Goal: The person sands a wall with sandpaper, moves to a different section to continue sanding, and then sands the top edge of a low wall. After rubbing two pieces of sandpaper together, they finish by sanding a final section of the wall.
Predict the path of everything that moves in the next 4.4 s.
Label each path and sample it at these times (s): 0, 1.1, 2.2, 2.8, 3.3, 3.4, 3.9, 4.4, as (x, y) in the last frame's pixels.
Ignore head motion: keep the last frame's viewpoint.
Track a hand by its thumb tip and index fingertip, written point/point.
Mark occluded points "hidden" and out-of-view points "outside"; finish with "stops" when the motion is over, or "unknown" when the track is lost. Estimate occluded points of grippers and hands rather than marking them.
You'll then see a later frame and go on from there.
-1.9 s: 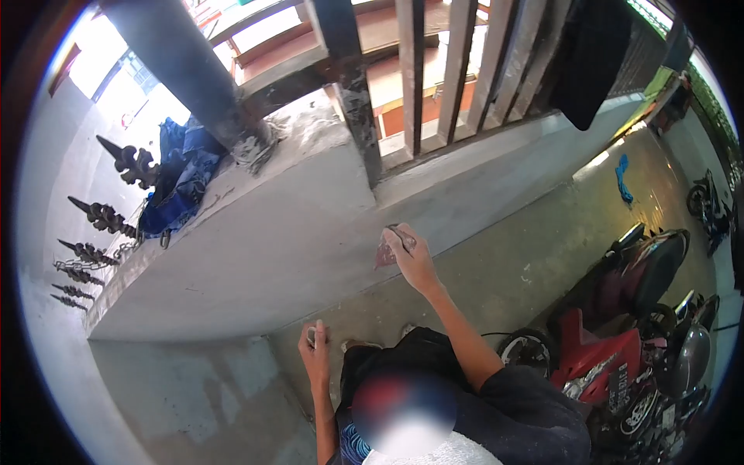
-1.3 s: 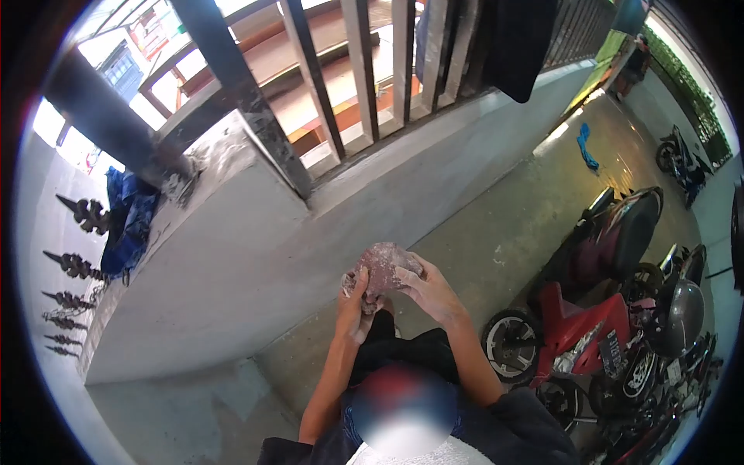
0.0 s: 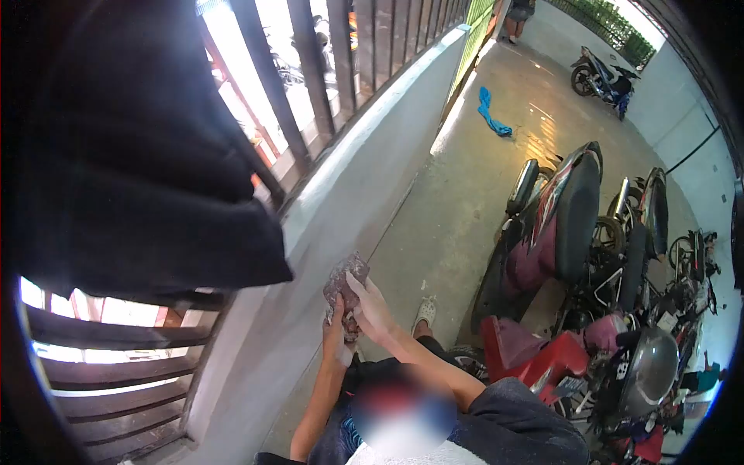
large folded maroon sandpaper: (346, 282) (412, 103) (391, 138) (391, 141) (377, 165) (378, 176) (403, 213) (411, 219)
small worn sandpaper piece: (346, 329) (401, 224) (403, 235) (414, 238) (418, 234) (418, 234) (399, 237) (399, 236)
left hand: (339, 300)/(348, 302) (388, 213)/(393, 218) (407, 229)/(410, 236) (420, 232)/(416, 236) (424, 230)/(418, 234) (424, 229)/(417, 233) (401, 227)/(396, 228) (405, 219)/(407, 217)
right hand: (353, 275)/(344, 269) (412, 96)/(410, 96) (379, 150)/(384, 147) (380, 156)/(382, 150) (369, 177)/(372, 174) (370, 186)/(373, 183) (396, 207)/(395, 209) (414, 210)/(405, 210)

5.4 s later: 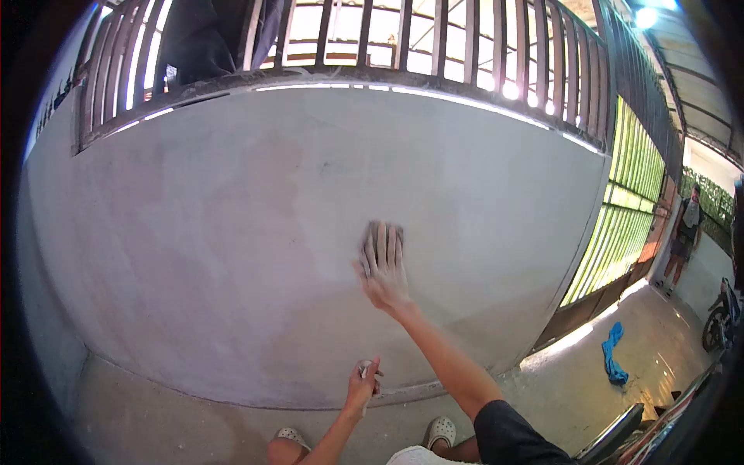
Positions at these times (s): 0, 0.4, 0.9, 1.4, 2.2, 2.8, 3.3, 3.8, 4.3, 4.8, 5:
large folded maroon sandpaper: (384, 244) (401, 152) (400, 161) (396, 248) (380, 163) (388, 144) (377, 227) (380, 274) (409, 280) (419, 237) (387, 245)
small worn sandpaper piece: (367, 373) (366, 372) (376, 374) (392, 370) (353, 386) (352, 389) (354, 391) (359, 391) stops
left hand: (377, 360)/(377, 370) (372, 356)/(375, 365) (378, 356)/(381, 365) (400, 355)/(401, 365) (365, 375)/(365, 388) (361, 376)/(364, 388) (360, 375)/(364, 386) (366, 378)/(370, 387) (375, 377)/(377, 386) stops
right hand: (357, 251)/(371, 220) (360, 188)/(380, 156) (363, 188)/(383, 158) (372, 265)/(382, 236) (353, 195)/(363, 160) (346, 170)/(371, 134) (344, 246)/(361, 215) (363, 285)/(373, 257) (380, 293)/(396, 265) (382, 250)/(410, 222) (361, 263)/(373, 230)

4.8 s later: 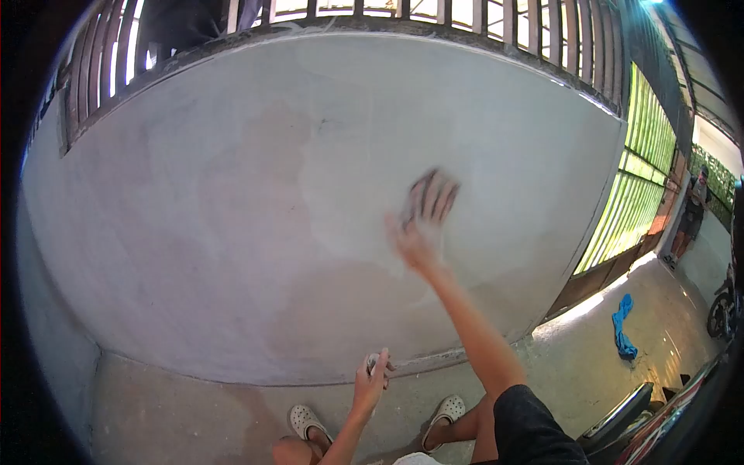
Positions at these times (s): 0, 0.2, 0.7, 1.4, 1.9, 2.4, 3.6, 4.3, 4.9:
large folded maroon sandpaper: (431, 198) (396, 208) (301, 248) (339, 290) (418, 305) (438, 318) (427, 324) (424, 336) (389, 331)
small worn sandpaper piece: (375, 367) (375, 365) (369, 364) (363, 368) (377, 358) (399, 338) (409, 341) (406, 341) (415, 306)
left hand: (384, 352)/(388, 364) (385, 352)/(389, 362) (380, 354)/(382, 367) (371, 354)/(378, 363) (383, 338)/(386, 344) (399, 325)/(394, 319) (402, 347)/(392, 337) (396, 341)/(397, 343) (363, 333)/(377, 335)
right hand: (390, 214)/(421, 181) (368, 229)/(380, 192) (313, 268)/(285, 254) (357, 303)/(329, 292) (426, 303)/(420, 294) (443, 314)/(433, 310) (424, 328)/(421, 325) (420, 332)/(427, 335) (414, 315)/(416, 304)

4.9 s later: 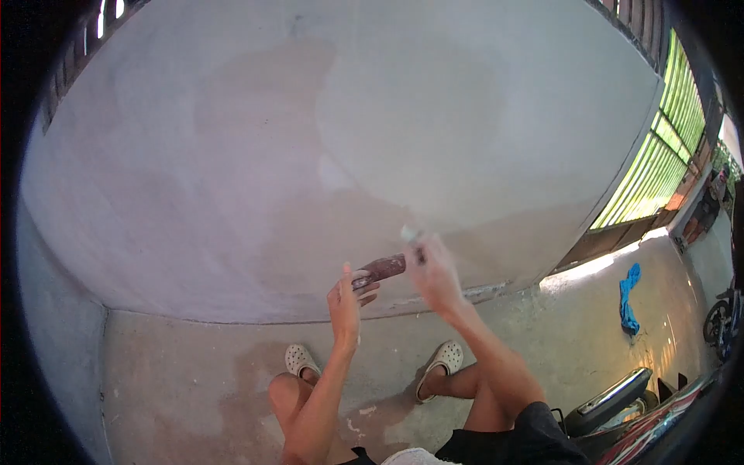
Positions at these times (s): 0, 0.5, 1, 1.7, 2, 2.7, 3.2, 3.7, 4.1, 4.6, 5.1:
large folded maroon sandpaper: (381, 270) (386, 273) (387, 273) (376, 264) (370, 265) (381, 269) (412, 290) (416, 297) (418, 301) (416, 304) (412, 302)
small worn sandpaper piece: (413, 241) (398, 165) (441, 121) (389, 240) (384, 261) (422, 201) (441, 205) (433, 221) (425, 225) (394, 233) (398, 186)
small pale-backed sandpaper scrap: hidden hidden hidden hidden (371, 286) (367, 290) (397, 301) (401, 304) (405, 307) (402, 308) (395, 306)
left hand: (351, 270)/(368, 273) (356, 274)/(371, 274) (356, 274)/(370, 273) (353, 269)/(369, 270) (366, 275)/(366, 277) (365, 276)/(359, 279) (397, 292)/(390, 295) (400, 293)/(394, 296) (403, 295)/(397, 297) (400, 296)/(396, 298) (394, 295)/(391, 297)
right hand: (411, 252)/(415, 239) (406, 172)/(403, 154) (441, 137)/(441, 125) (392, 231)/(390, 231) (385, 262)/(378, 266) (418, 201)/(421, 197) (438, 205)/(438, 204) (428, 225)/(429, 221) (420, 230)/(420, 224) (390, 230)/(390, 230) (395, 188)/(391, 191)

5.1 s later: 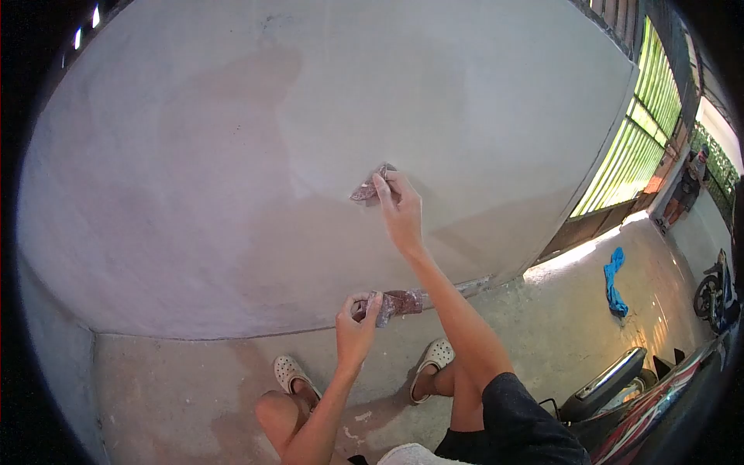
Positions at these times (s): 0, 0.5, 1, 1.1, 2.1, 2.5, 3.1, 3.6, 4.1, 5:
large folded maroon sandpaper: (396, 303) (391, 303) (391, 302) (391, 303) (388, 301) (385, 301) (398, 285) (361, 313) (362, 309) hidden
small worn sandpaper piece: (374, 186) (350, 216) (393, 196) (423, 170) (353, 208) (355, 184) (363, 193) (356, 191) (343, 145) (310, 139)
small pale-backed sandpaper scrap: (380, 309) (374, 309) (378, 308) (378, 307) (374, 306) (369, 308) (382, 290) (359, 321) (361, 314) hidden
left hand: (378, 298)/(375, 300) (372, 295)/(368, 299) (372, 295)/(368, 300) (371, 296)/(368, 300) (367, 293)/(366, 297) (366, 292)/(363, 297) (382, 270)/(378, 276) (366, 319)/(362, 306) (365, 317)/(365, 301) (353, 314)/(355, 301)
right hand: (371, 189)/(367, 192) (350, 206)/(350, 204) (395, 188)/(394, 189) (422, 169)/(420, 170) (356, 197)/(356, 197) (347, 186)/(348, 185) (373, 179)/(371, 180) (356, 182)/(357, 185) (341, 142)/(340, 142) (305, 142)/(307, 145)

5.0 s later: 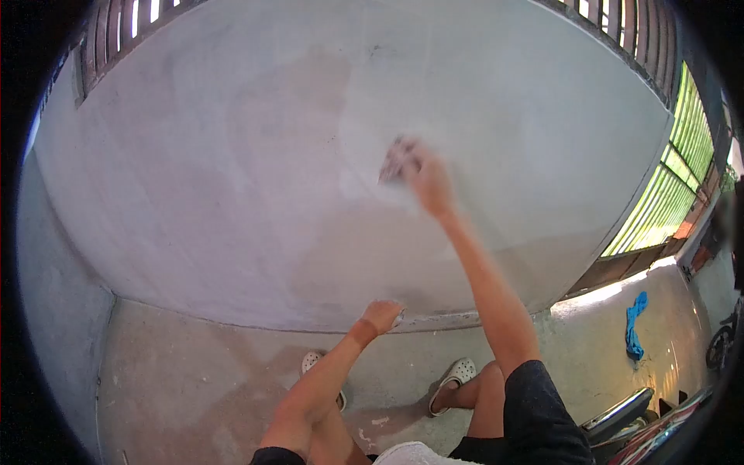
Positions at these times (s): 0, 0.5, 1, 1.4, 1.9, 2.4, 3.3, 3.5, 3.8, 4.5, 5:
large folded maroon sandpaper: hidden hidden hidden hidden hidden hidden (386, 320) (384, 321) (381, 322) (401, 280) (418, 202)
small worn sandpaper piece: (398, 160) (390, 130) (359, 160) (348, 195) (333, 181) (351, 160) (379, 271) (392, 200) (411, 282) (429, 285) (486, 252)
left hand: (397, 321)/(400, 309) (398, 322)/(400, 312) (396, 323)/(397, 315) (394, 323)/(395, 314) (391, 324)/(393, 315) (391, 323)/(392, 312) (387, 325)/(388, 311) (386, 323)/(386, 310) (389, 318)/(384, 306) (410, 273)/(405, 274) (437, 203)/(421, 182)
right hand: (394, 162)/(393, 165) (388, 133)/(386, 138) (358, 162)/(358, 157) (345, 195)/(345, 194) (331, 188)/(330, 183) (348, 172)/(345, 167) (374, 269)/(369, 262) (385, 212)/(382, 209) (407, 279)/(409, 278) (423, 281)/(426, 276) (489, 240)/(486, 244)

